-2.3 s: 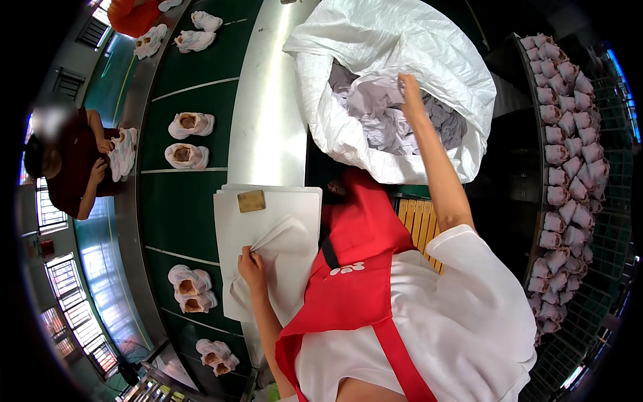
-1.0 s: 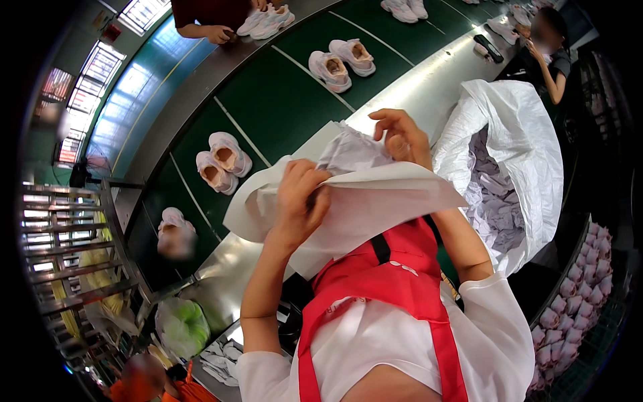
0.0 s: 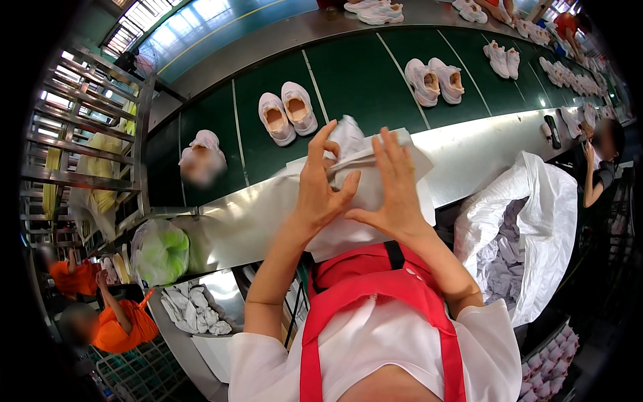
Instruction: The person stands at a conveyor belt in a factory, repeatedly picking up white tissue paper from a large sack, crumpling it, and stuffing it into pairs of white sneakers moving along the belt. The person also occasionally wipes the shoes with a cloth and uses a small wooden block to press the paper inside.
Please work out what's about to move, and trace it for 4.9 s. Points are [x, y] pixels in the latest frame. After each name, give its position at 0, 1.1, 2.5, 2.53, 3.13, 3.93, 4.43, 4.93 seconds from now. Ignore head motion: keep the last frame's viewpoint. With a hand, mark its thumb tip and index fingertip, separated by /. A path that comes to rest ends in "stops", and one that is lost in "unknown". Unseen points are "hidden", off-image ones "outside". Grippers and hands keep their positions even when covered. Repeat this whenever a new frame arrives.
small brown block: [407, 163] [407, 163] [407, 163] [407, 163] [407, 163] [397, 164] [387, 155] [383, 155]
white sneaker: [298, 108] [298, 108] [313, 107] [314, 106] [320, 113] [328, 107] stops
white tissue paper sheet: [357, 196] [347, 186] [322, 112] [322, 111] [323, 113] hidden hidden hidden
crumpled lilac-white paper: [347, 136] [343, 170] hidden hidden hidden hidden hidden hidden
white tissue paper sheet: hidden [355, 198] [355, 198] [355, 198] [355, 198] [355, 198] [355, 198] [345, 209]
left hand: [351, 168]/[333, 125] [340, 184]/[342, 165] [313, 99]/[311, 89] [313, 99]/[313, 91] [317, 114]/[317, 97] [303, 134]/[298, 128] [361, 182]/[366, 178] [340, 182]/[347, 180]
right hand: [351, 206]/[376, 141] [335, 210]/[347, 176] [326, 122]/[337, 112] [322, 122]/[334, 112] [328, 117]/[331, 104] [392, 166]/[401, 148] [382, 165]/[391, 155] [377, 161]/[382, 161]

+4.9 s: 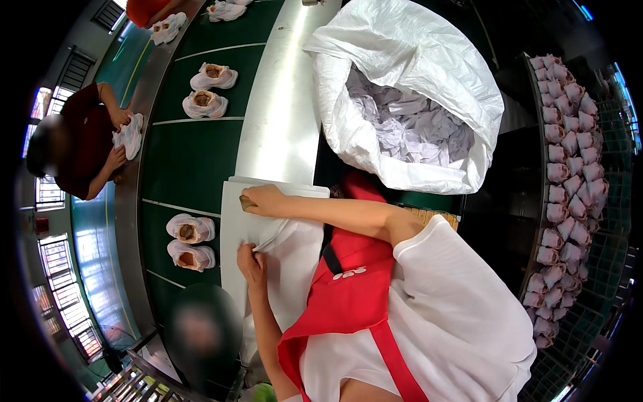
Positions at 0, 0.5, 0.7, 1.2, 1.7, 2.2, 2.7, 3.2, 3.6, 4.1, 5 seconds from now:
small brown block: [246, 202] [261, 207] stops
white tissue paper sheet: [283, 256] [286, 260] [284, 263] [285, 261] [287, 261] [286, 268] [298, 291] [245, 309] [261, 322] [218, 291] [228, 305]
crumpled lilac-white paper: hidden hidden hidden hidden [419, 101] [405, 101] [258, 262] hidden hidden hidden hidden
left hand: [255, 252]/[256, 245] [263, 252]/[263, 246] [262, 254]/[262, 247] [262, 253]/[263, 247] [262, 254]/[263, 248] [262, 259]/[260, 255] [282, 273]/[254, 268] [215, 310]/[210, 318] [209, 317]/[187, 314] [245, 307]/[239, 292] [224, 305]/[217, 299]
right hand: [249, 210]/[252, 204] [406, 105]/[402, 97] [415, 104]/[411, 98] [386, 134]/[399, 117] [426, 115]/[422, 116] [418, 112]/[417, 100] [278, 273]/[262, 254] [203, 252]/[181, 225] [246, 329]/[223, 305] [231, 313]/[208, 294] [247, 319]/[210, 292]

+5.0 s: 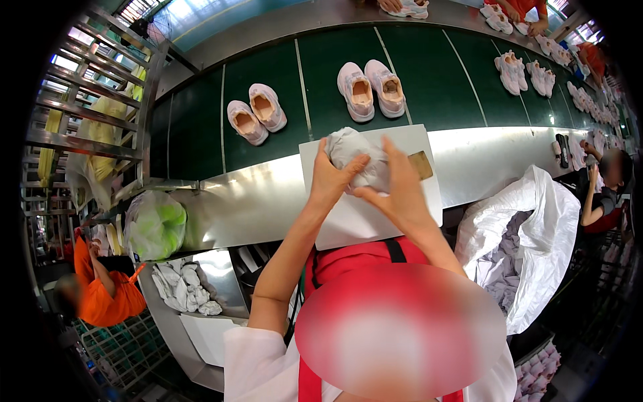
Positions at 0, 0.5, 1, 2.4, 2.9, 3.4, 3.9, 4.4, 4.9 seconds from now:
small brown block: [420, 166] [420, 166] [420, 166] [420, 166] [405, 167] [384, 165] [412, 165] stops
white sneaker: [356, 91] [356, 91] [353, 86] [355, 93] [379, 88] stops
white tissue paper sheet: [357, 159] [349, 152] [371, 110] hidden hidden hidden hidden hidden hidden
white tissue paper sheet: [367, 206] [367, 206] [367, 206] [367, 206] [367, 206] [349, 204] [330, 195] [327, 196] [319, 203]
left hand: [370, 157]/[354, 142] [361, 131]/[356, 127] [351, 82]/[353, 83] [357, 88]/[358, 80] [372, 156]/[373, 150] [371, 173]/[378, 167] [354, 173]/[356, 174] [351, 173]/[353, 174] [347, 175]/[349, 177]
right hand: [358, 188]/[385, 140] [340, 179]/[341, 157] [373, 129]/[387, 125] [364, 91]/[363, 81] [400, 155]/[412, 138] [383, 168]/[384, 167] [427, 171]/[435, 163] [543, 288]/[549, 290] [517, 249]/[524, 250]

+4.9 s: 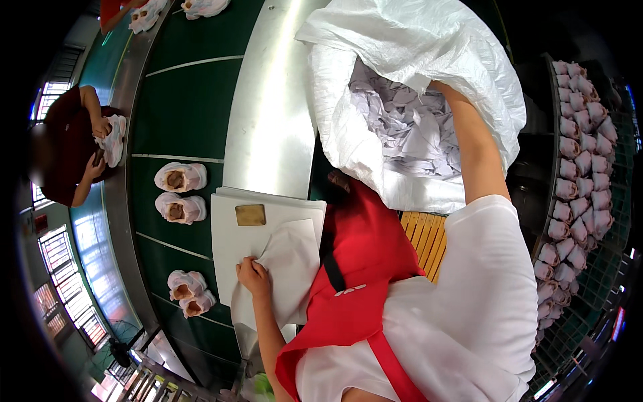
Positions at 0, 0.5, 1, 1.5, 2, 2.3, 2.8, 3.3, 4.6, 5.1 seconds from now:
white tissue paper sheet: [281, 269] [284, 275] [287, 266] [282, 268] [284, 273] [285, 266] [287, 256] stops
crumpled lilac-white paper: hidden hidden hidden hidden hidden hidden hidden hidden [396, 86] [378, 81]
right hand: [419, 70]/[425, 58] [424, 67]/[430, 51] [373, 123]/[375, 99] [413, 24]/[421, 12] [399, 45]/[404, 34] [406, 100]/[407, 85] [432, 105]/[429, 87] [370, 106]/[368, 93] [437, 71]/[438, 74] [414, 111]/[411, 108]

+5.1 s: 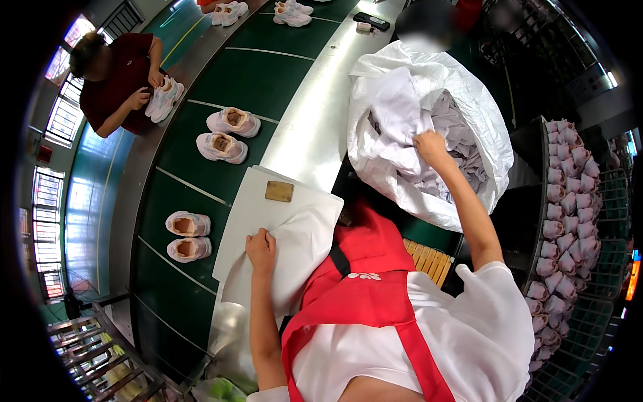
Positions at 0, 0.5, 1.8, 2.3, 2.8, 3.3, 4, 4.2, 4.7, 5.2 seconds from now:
white sneaker: [233, 122] [233, 122] [233, 122] [233, 122] [233, 122] [233, 122] [233, 122] [196, 205] [210, 203] [208, 202]
white tissue paper sheet: [291, 247] [282, 251] [255, 288] [263, 257] [262, 281] [247, 257] [222, 242] [212, 204] [208, 204] [205, 204]
crumpled lilac-white paper: [399, 109] [414, 41] [203, 247] hidden hidden hidden hidden hidden hidden hidden
left hand: [267, 234]/[268, 238] [273, 232]/[270, 238] [217, 256]/[208, 247] [249, 249]/[199, 236] [219, 262]/[259, 231] [234, 253]/[232, 240] [201, 227]/[214, 226] [185, 204]/[175, 206] [195, 201]/[195, 198] [210, 208]/[193, 197]
right hand: [421, 133]/[419, 132] [426, 65]/[424, 59] [257, 282]/[218, 229] [245, 244]/[238, 218] [282, 308]/[270, 317] [249, 270]/[231, 237] [236, 253]/[222, 231] [226, 209]/[223, 195] [207, 216]/[204, 201] [206, 202]/[198, 190]

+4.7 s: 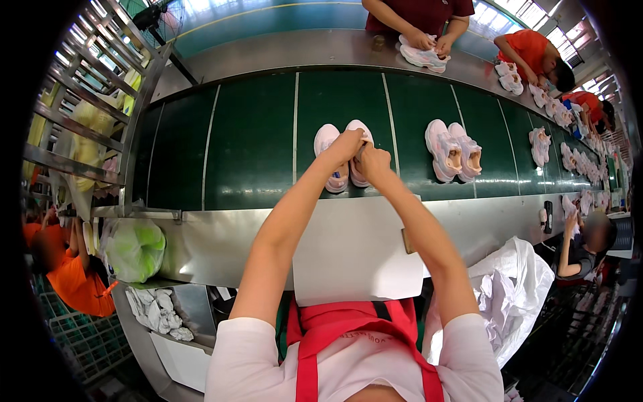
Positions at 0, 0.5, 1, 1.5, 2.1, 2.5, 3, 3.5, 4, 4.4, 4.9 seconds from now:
small brown block: [408, 241] [408, 241] [408, 241] [399, 226] [406, 224] [401, 226] stops
white sneaker: [361, 152] [362, 150] [365, 151] [372, 152] [380, 153] stops
white tissue paper sheet: [376, 165] [366, 154] hidden hidden hidden hidden hidden hidden hidden hidden hidden
white tissue paper sheet: [357, 251] [357, 251] [357, 251] [357, 251] [349, 267] [358, 273] [375, 292] [366, 290] [376, 311] [375, 312] [345, 315]
crumpled lilac-white paper: hidden hidden hidden hidden [492, 292] [493, 291] [502, 300] [488, 293] [487, 277] [393, 272] hidden
left hand: [363, 139]/[363, 136] [361, 158]/[364, 133] [360, 146]/[359, 127] [368, 241]/[374, 238] [360, 247]/[362, 246] [363, 253]/[365, 252] [388, 288]/[399, 289] [382, 291]/[390, 290] [389, 322]/[402, 323] [385, 281]/[403, 270] [381, 279]/[372, 223]
right hand: [355, 161]/[367, 151] [369, 155]/[379, 141] [377, 156]/[384, 139] [397, 229]/[398, 228] [411, 226]/[419, 217] [506, 298]/[514, 292] [510, 313]/[513, 311] [482, 309]/[501, 307] [455, 310]/[466, 297] [461, 290]/[465, 272] [345, 310]/[351, 266]

